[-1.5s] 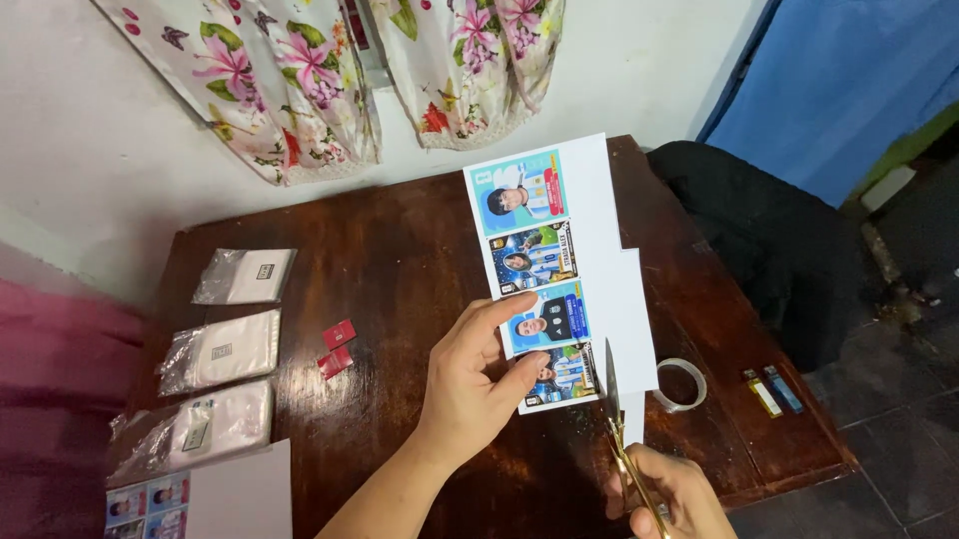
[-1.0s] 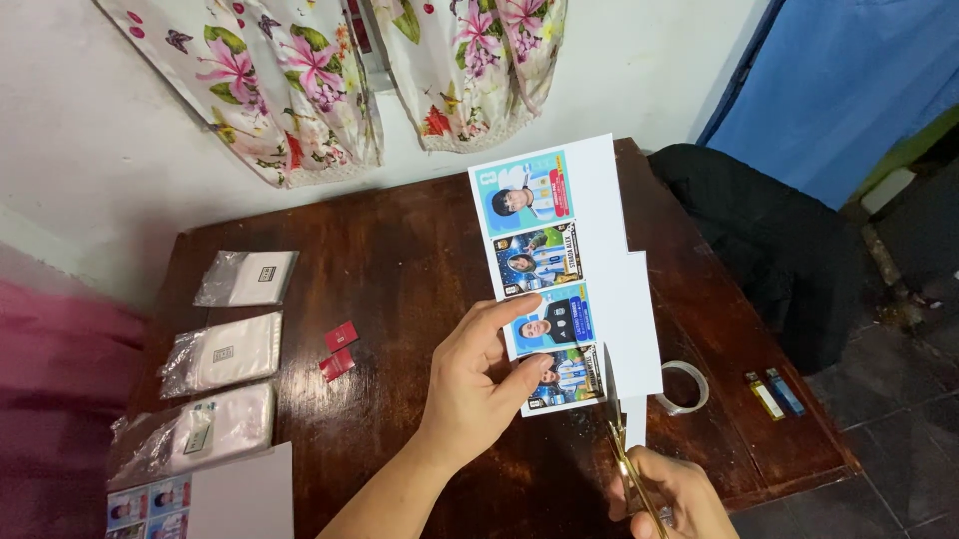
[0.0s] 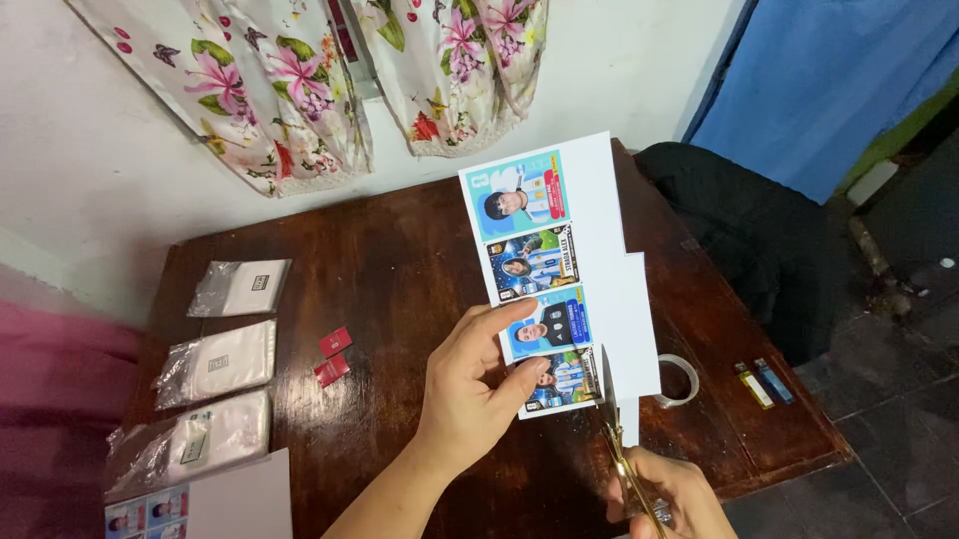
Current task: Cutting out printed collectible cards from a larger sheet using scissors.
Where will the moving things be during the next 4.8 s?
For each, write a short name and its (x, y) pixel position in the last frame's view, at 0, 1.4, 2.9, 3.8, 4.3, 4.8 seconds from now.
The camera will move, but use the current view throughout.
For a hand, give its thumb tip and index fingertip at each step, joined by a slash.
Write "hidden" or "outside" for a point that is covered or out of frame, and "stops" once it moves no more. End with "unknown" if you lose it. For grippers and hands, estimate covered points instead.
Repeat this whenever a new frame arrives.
gold-handled scissors: (614, 430) (606, 421) (621, 424) (601, 424) (623, 420) (631, 419)
strip of printed collectible cards: (536, 287) (539, 288) (573, 345) (560, 350) (583, 400) (594, 411)
wide white paper offcut: hidden (614, 257) (656, 327) (668, 324) (696, 359) (713, 373)
left hand: (539, 363)/(532, 306) (542, 362)/(535, 305) (570, 418)/(560, 345) (533, 363)/(524, 305) (557, 400)/(561, 344) (568, 410)/(573, 357)
right hand: (639, 507)/(626, 499) (608, 508)/(633, 511) (618, 496)/(620, 502) (589, 496)/(624, 503) (637, 492)/(587, 440) (632, 489)/(599, 452)

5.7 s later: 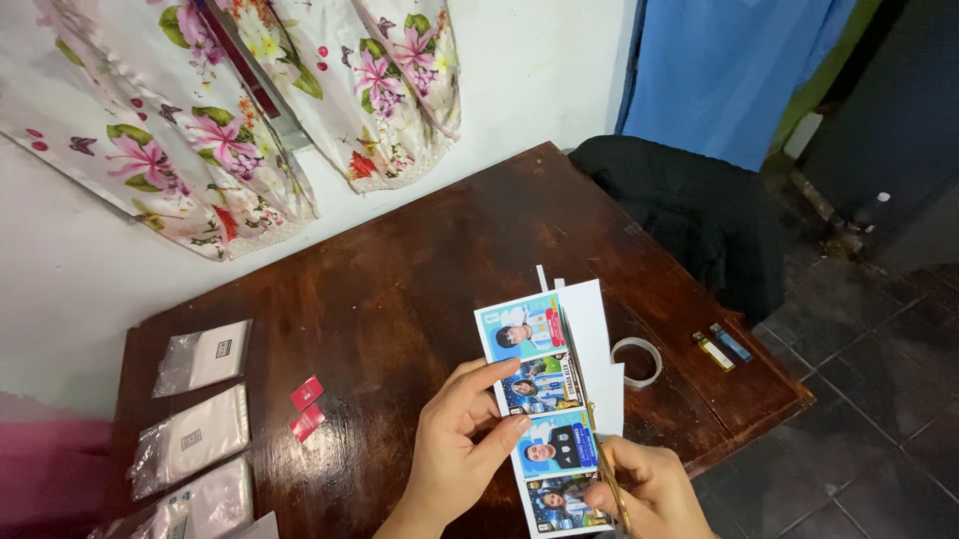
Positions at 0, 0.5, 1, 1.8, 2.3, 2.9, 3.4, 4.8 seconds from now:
gold-handled scissors: (589, 410) (596, 403) (601, 369) (561, 303) (550, 327) (544, 349) (573, 323) (541, 341)
strip of printed collectible cards: (544, 413) (558, 401) (574, 379) (486, 413) (449, 478) (381, 398) (423, 399) (401, 407)
wide white paper offcut: (598, 359) (607, 329) (609, 312) (515, 395) stops
left hand: (522, 419)/(517, 366) (537, 405)/(533, 355) (557, 381)/(556, 338) (468, 413)/(485, 367) (406, 453)/(434, 396) (456, 398)/(452, 375) (492, 406)/(498, 392) (474, 407)/(472, 385)
right hand: (587, 486)/(578, 467) (590, 470)/(606, 475) (594, 415)/(589, 412) (555, 366)/(558, 369) (536, 412)/(544, 407) (532, 419)/(537, 418) (547, 406)/(556, 401) (534, 412)/(540, 412)

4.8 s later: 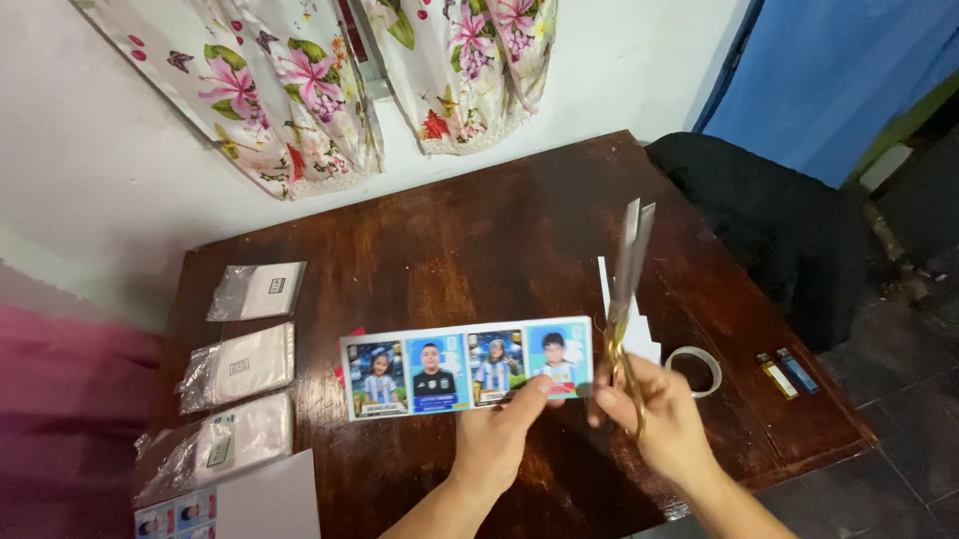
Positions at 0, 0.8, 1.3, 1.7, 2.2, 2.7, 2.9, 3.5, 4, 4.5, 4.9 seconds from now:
gold-handled scissors: (616, 329) (598, 405) (597, 407) (598, 408) (597, 405) (600, 405) (602, 401) (653, 406) (700, 371) (593, 329) (522, 415)
strip of printed collectible cards: (468, 368) (457, 357) (456, 359) (456, 360) (456, 360) (458, 360) (460, 359) (530, 354) (549, 349) (458, 367) (419, 364)
left hand: (541, 382)/(540, 360) (537, 355)/(544, 334) (536, 358)/(544, 340) (536, 358)/(544, 340) (537, 359)/(544, 338) (541, 359)/(548, 336) (544, 360)/(550, 336) (608, 364)/(616, 345) (622, 365)/(626, 349) (494, 375)/(490, 357) (455, 367)/(448, 347)
right hand: (599, 398)/(603, 400) (613, 479)/(604, 475) (608, 480)/(602, 476) (608, 482)/(603, 477) (602, 487)/(608, 485) (594, 483)/(613, 489) (595, 482)/(614, 490) (641, 478)/(652, 487) (670, 417)/(671, 425) (582, 385)/(579, 390) (536, 483)/(537, 470)

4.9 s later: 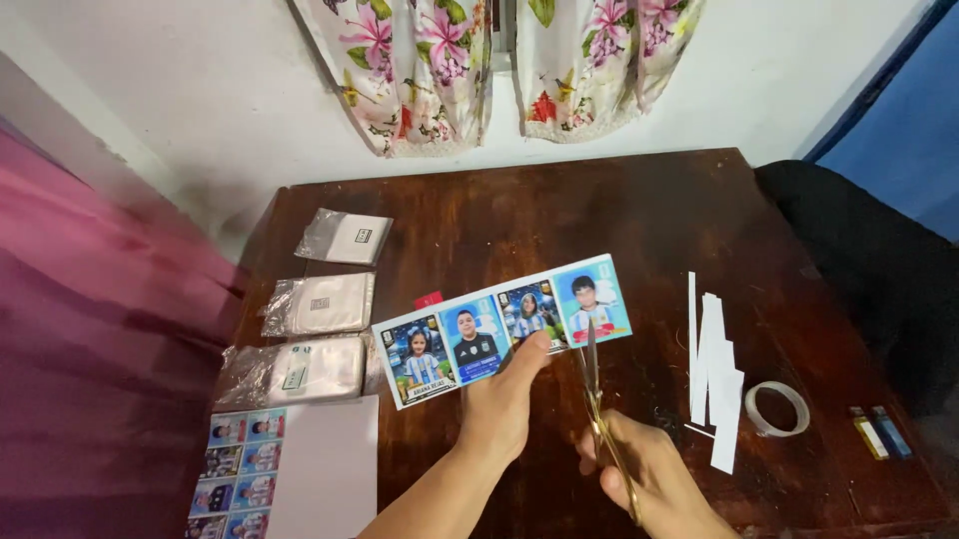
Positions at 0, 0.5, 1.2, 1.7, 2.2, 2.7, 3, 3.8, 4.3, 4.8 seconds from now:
gold-handled scissors: (593, 401) (597, 396) (601, 399) (603, 400) (600, 399) (600, 398) (594, 393) (574, 372) (620, 392) (644, 393)
strip of printed collectible cards: (502, 329) (518, 337) (521, 340) (523, 342) (519, 343) (517, 345) (511, 340) (474, 320) (523, 345) (544, 358)
left hand: (539, 340)/(533, 319) (557, 348)/(557, 327) (563, 353)/(560, 331) (565, 352)/(562, 330) (562, 353)/(560, 331) (562, 354)/(561, 332) (557, 349)/(557, 331) (524, 322)/(526, 311) (583, 342)/(582, 329) (610, 354)/(615, 357)
right hand: (606, 468)/(595, 458) (604, 466)/(598, 460) (611, 470)/(603, 465) (609, 471)/(609, 471) (599, 472)/(610, 482) (594, 473)/(611, 484) (587, 461)/(604, 476) (567, 421)/(578, 436) (616, 455)/(610, 453) (648, 465)/(622, 451)

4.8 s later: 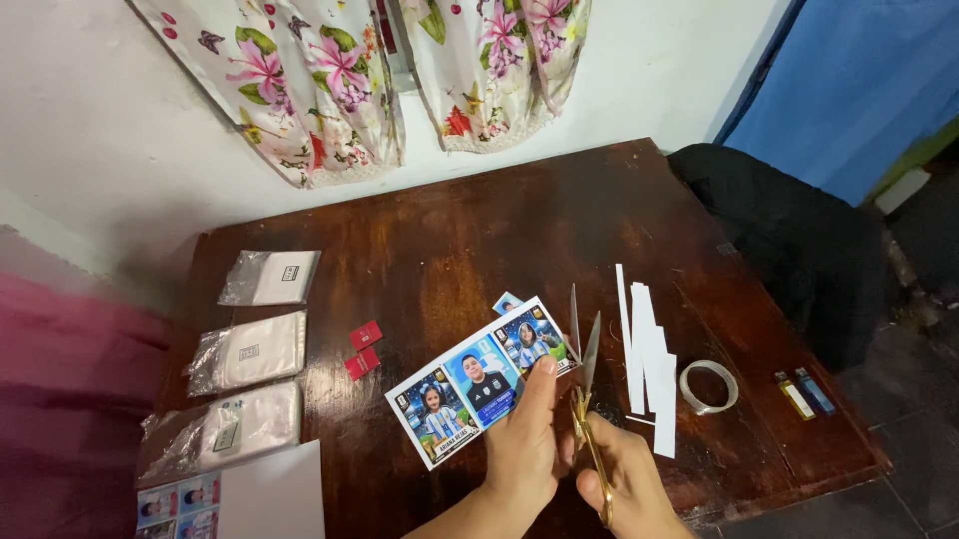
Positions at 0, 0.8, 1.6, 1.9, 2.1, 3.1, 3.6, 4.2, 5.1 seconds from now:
gold-handled scissors: (580, 401) (577, 402) (590, 410) (589, 409) (589, 408) (611, 411) (689, 396) (654, 417) (647, 418)
strip of printed collectible cards: (482, 380) (482, 382) (478, 362) (475, 360) (475, 359) (510, 356) (589, 346) (554, 348) (544, 359)
left hand: (545, 367)/(551, 369) (541, 367)/(547, 366) (548, 364)/(548, 347) (546, 362)/(544, 344) (546, 364)/(543, 344) (575, 362)/(572, 341) (654, 364)/(652, 350) (621, 357)/(618, 337) (612, 366)/(611, 347)
right hand: (587, 477)/(570, 461) (583, 476)/(569, 460) (597, 489)/(598, 483) (593, 492)/(598, 486) (591, 492)/(600, 486) (599, 483)/(621, 488) (660, 457)/(667, 465) (660, 491)/(656, 485) (641, 489)/(651, 487)

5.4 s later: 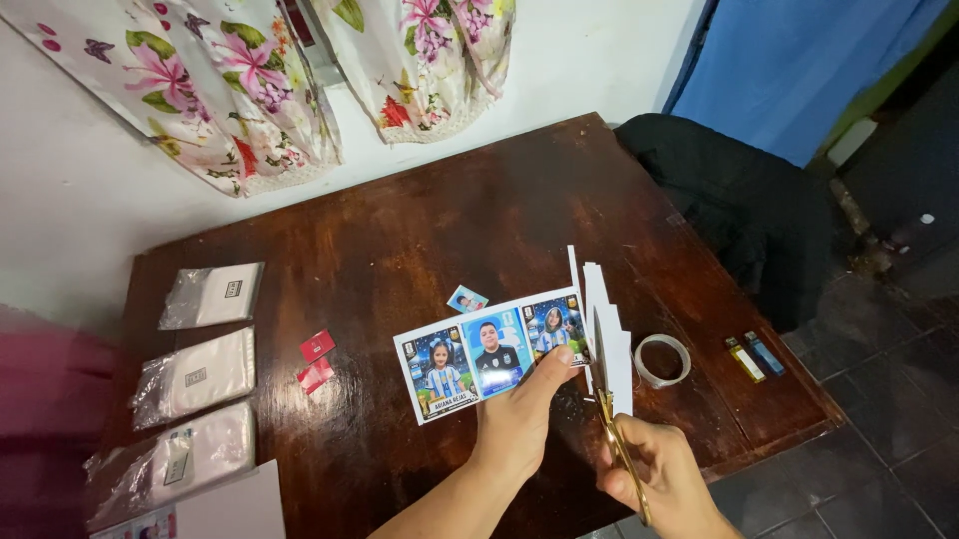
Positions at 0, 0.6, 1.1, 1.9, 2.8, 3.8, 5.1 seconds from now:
gold-handled scissors: (605, 401) (604, 402) (602, 403) (618, 400) (583, 319) (568, 368) (503, 407)
strip of printed collectible cards: (494, 353) (492, 353) (490, 354) (492, 355) (491, 321) (404, 339) (429, 346)
left hand: (562, 354)/(560, 335) (560, 355)/(561, 335) (558, 356)/(556, 333) (564, 358)/(562, 336) (507, 374)/(496, 350) (420, 358)/(411, 337) (439, 369)/(437, 344)
right hand: (606, 476)/(614, 472) (602, 475)/(618, 473) (597, 478)/(618, 475) (606, 467)/(629, 469) (551, 378)/(559, 379) (573, 417)/(566, 413) (525, 482)/(525, 471)

